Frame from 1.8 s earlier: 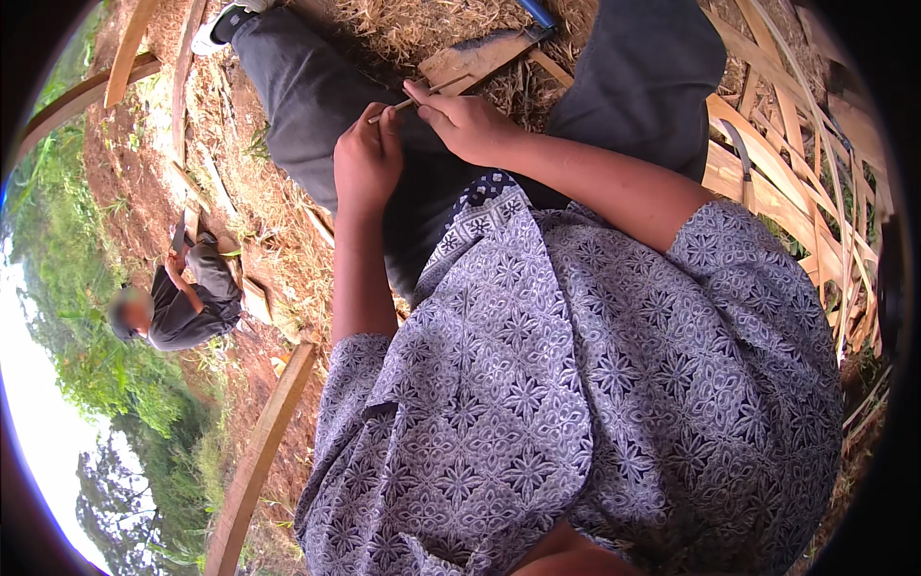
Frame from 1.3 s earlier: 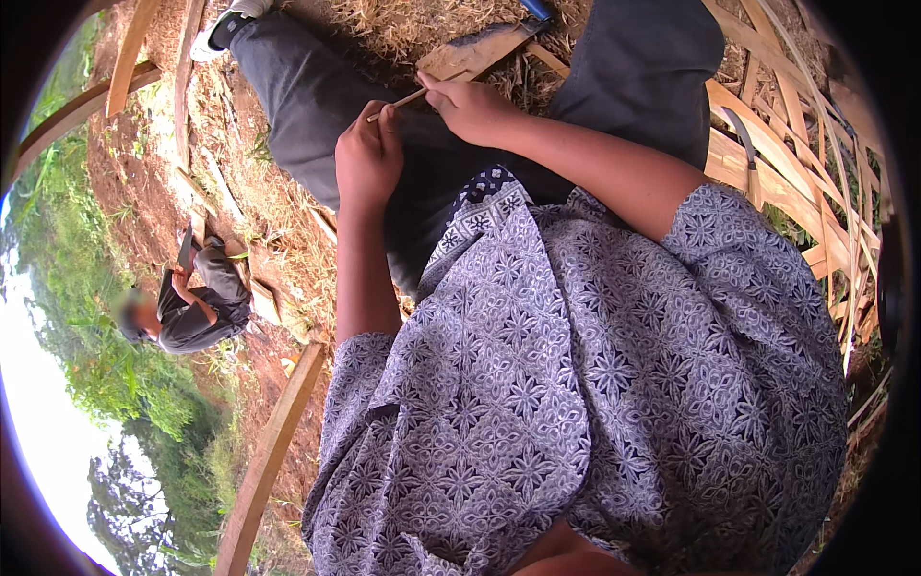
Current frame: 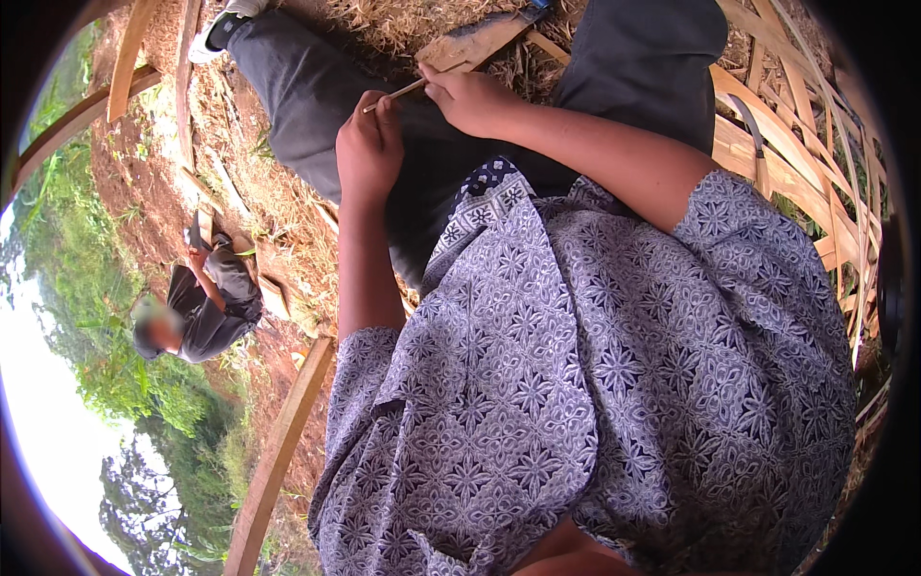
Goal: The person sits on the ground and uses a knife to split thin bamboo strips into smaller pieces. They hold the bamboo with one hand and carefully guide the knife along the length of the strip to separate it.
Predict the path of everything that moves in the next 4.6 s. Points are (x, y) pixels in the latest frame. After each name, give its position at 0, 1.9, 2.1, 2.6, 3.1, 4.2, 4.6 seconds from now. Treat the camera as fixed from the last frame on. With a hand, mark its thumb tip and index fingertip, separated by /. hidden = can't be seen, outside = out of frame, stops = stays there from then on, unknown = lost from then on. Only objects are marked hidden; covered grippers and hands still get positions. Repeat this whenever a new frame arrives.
thin bamboo strip: (407, 89) (429, 61) (429, 59) (436, 61) (442, 63) (432, 70) (428, 72)
left hand: (385, 95)/(391, 104) (399, 73)/(398, 79) (404, 69)/(407, 79) (407, 68)/(416, 75) (413, 66)/(423, 79) (399, 69)/(409, 83) (397, 70)/(407, 86)
right hand: (426, 90)/(422, 66) (453, 56)/(446, 47) (451, 63)/(439, 49) (449, 72)/(427, 45) (472, 75)/(451, 44) (437, 90)/(410, 62) (457, 83)/(442, 54)

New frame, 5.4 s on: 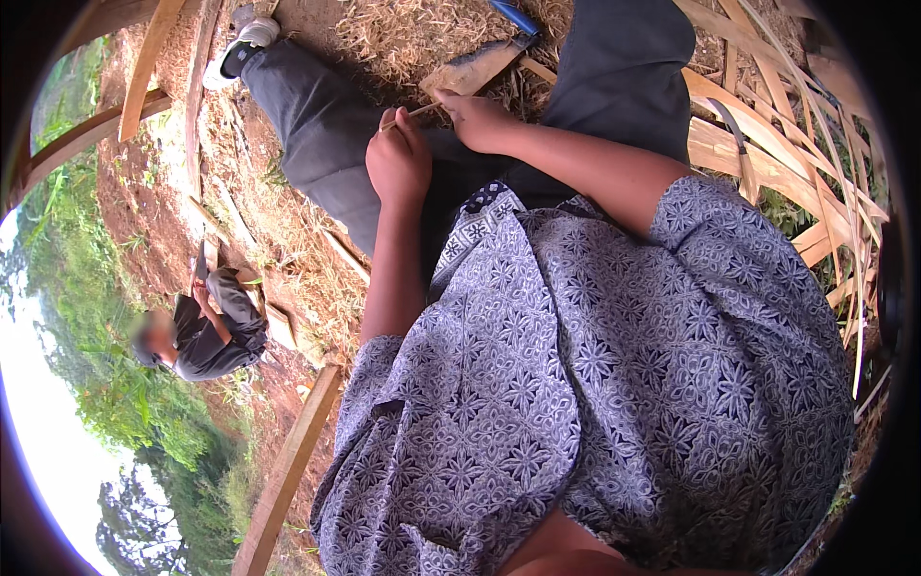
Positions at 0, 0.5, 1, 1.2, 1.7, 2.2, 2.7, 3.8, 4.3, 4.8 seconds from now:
right hand: (454, 113)/(436, 87) (445, 114)/(419, 88) (444, 120)/(418, 89) (436, 120)/(406, 89) (439, 116)/(410, 87) (444, 112)/(418, 84) (451, 122)/(428, 96) (435, 114)/(420, 92) (445, 112)/(423, 91) (444, 120)/(422, 90)

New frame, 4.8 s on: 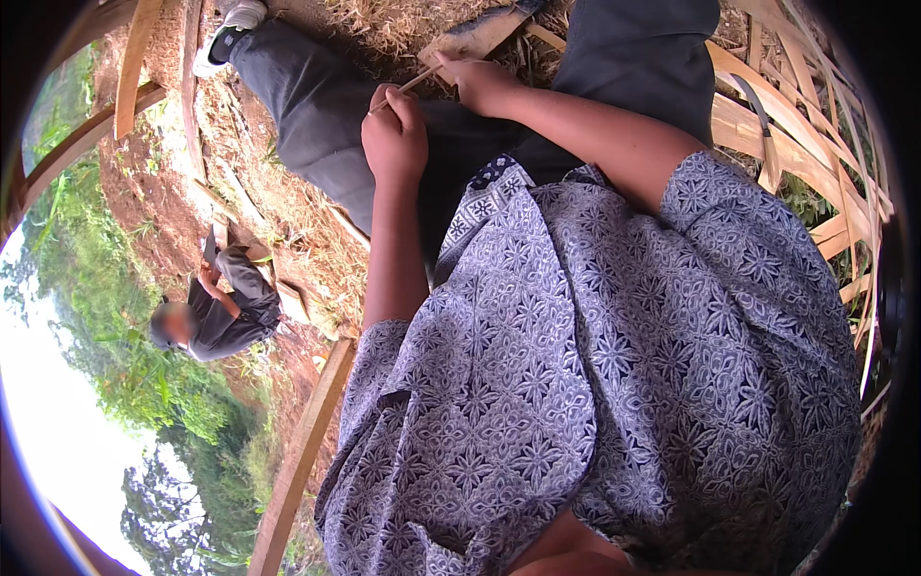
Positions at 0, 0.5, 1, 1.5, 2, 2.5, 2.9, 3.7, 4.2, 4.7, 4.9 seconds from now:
thin bamboo strip: (413, 82) (413, 82) (416, 85) (412, 84) (410, 82) (404, 81) (400, 86) (404, 83) (386, 75) (378, 78) (389, 65)
small piece of sandpaper: hidden hidden hidden hidden hidden hidden hidden hidden hidden (364, 56) (338, 74)
left hand: (392, 87)/(409, 101) (391, 88)/(407, 99) (401, 93)/(410, 102) (393, 90)/(407, 104) (389, 90)/(405, 103) (384, 88)/(400, 103) (387, 86)/(406, 102) (375, 87)/(371, 83) (343, 102)/(338, 96) (347, 96)/(345, 91) (347, 94)/(343, 90)
right hand: (448, 86)/(422, 57) (443, 83)/(419, 62) (437, 85)/(412, 68) (435, 82)/(421, 65) (428, 89)/(409, 70) (423, 93)/(399, 68) (424, 86)/(406, 62) (436, 73)/(429, 65) (436, 48)/(427, 38) (385, 66)/(368, 52) (378, 103)/(348, 68)

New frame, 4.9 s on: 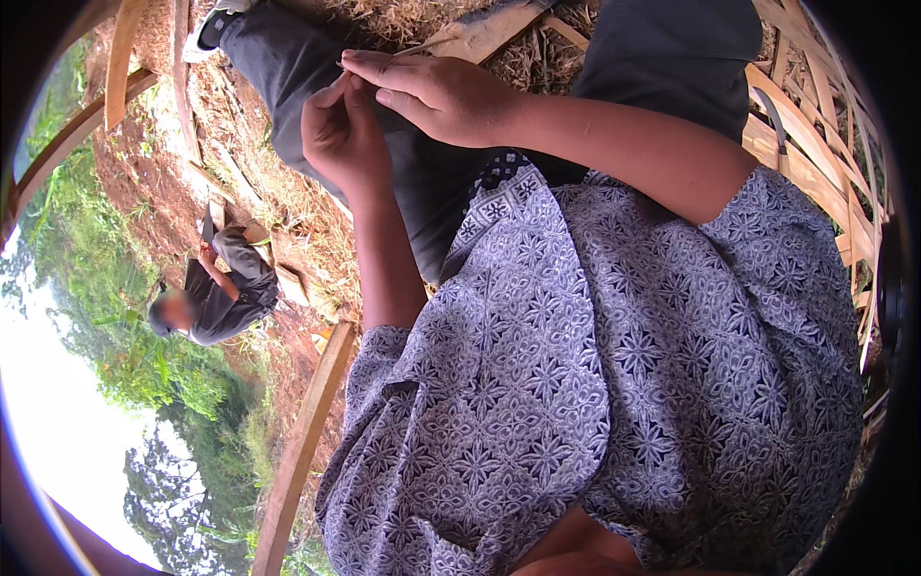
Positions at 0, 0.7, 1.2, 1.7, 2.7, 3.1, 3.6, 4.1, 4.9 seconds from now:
thin bamboo strip: (397, 53) (389, 78) (393, 98) (367, 66) (201, 140) (195, 149) (227, 123) (320, 71) (432, 114)
small piece of sandpaper: (343, 63) hidden hidden (462, 16) hidden hidden hidden outside (464, 52)
left hand: (352, 83)/(348, 80) (340, 102)/(335, 105) (347, 94)/(337, 89) (264, 130)/(271, 126) (175, 268)/(172, 253) (168, 290)/(160, 260) (169, 282)/(175, 259) (289, 113)/(294, 121) (404, 152)/(390, 157)
right hand: (386, 93)/(353, 57) (415, 97)/(394, 59) (418, 108)/(400, 79) (472, 13)/(463, 13) unknown

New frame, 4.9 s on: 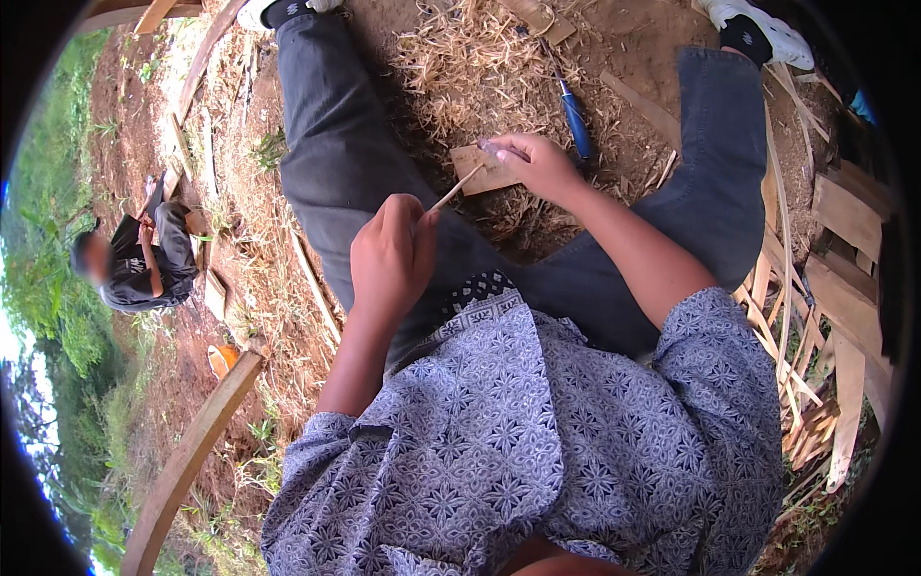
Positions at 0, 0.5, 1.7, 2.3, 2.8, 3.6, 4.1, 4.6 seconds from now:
thin bamboo strip: (452, 190) (442, 184) (424, 189) (415, 183) (412, 180) (408, 183) (423, 178) (445, 164)
small piece of sandpaper: (492, 148) hidden hidden (408, 177) hidden hidden hidden (603, 135)
left hand: (428, 213)/(415, 212) (438, 199)/(416, 204) (412, 208)/(388, 208) (407, 188)/(380, 200) (408, 186)/(382, 199) (399, 194)/(372, 209) (401, 189)/(396, 179) (412, 180)/(406, 181)
right hand: (500, 155)/(490, 141) (475, 188)/(458, 160) (464, 199)/(443, 160) (437, 189)/(419, 159) (433, 188)/(416, 159) (431, 195)/(413, 161) (527, 116)/(518, 103) (636, 108)/(633, 111)

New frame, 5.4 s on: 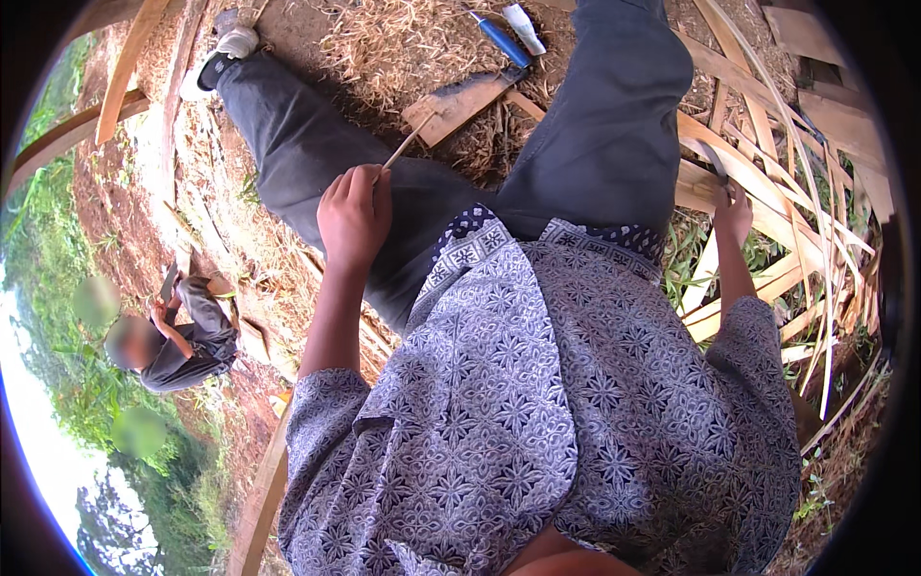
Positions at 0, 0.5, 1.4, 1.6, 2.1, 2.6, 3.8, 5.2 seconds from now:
thin bamboo strip: (401, 147) (419, 138) (427, 146) stops
curved knife with wooden handle: (722, 176) (738, 86) (483, 127) (481, 128) (475, 132) (477, 131) (472, 127) (476, 123)
left hand: (385, 170)/(379, 173) (414, 162)/(409, 158) (423, 174)/(421, 168) (421, 175)/(419, 171) (419, 173)/(414, 168) (416, 172)/(413, 167) (413, 174)/(413, 169) (412, 180)/(418, 173)
right hand: (720, 187)/(734, 176) (734, 73)/(736, 56) (471, 128)/(467, 119) (467, 129)/(466, 123) (461, 133)/(461, 127) (461, 131)/(461, 124) (457, 124)/(455, 113) (458, 125)/(461, 121)

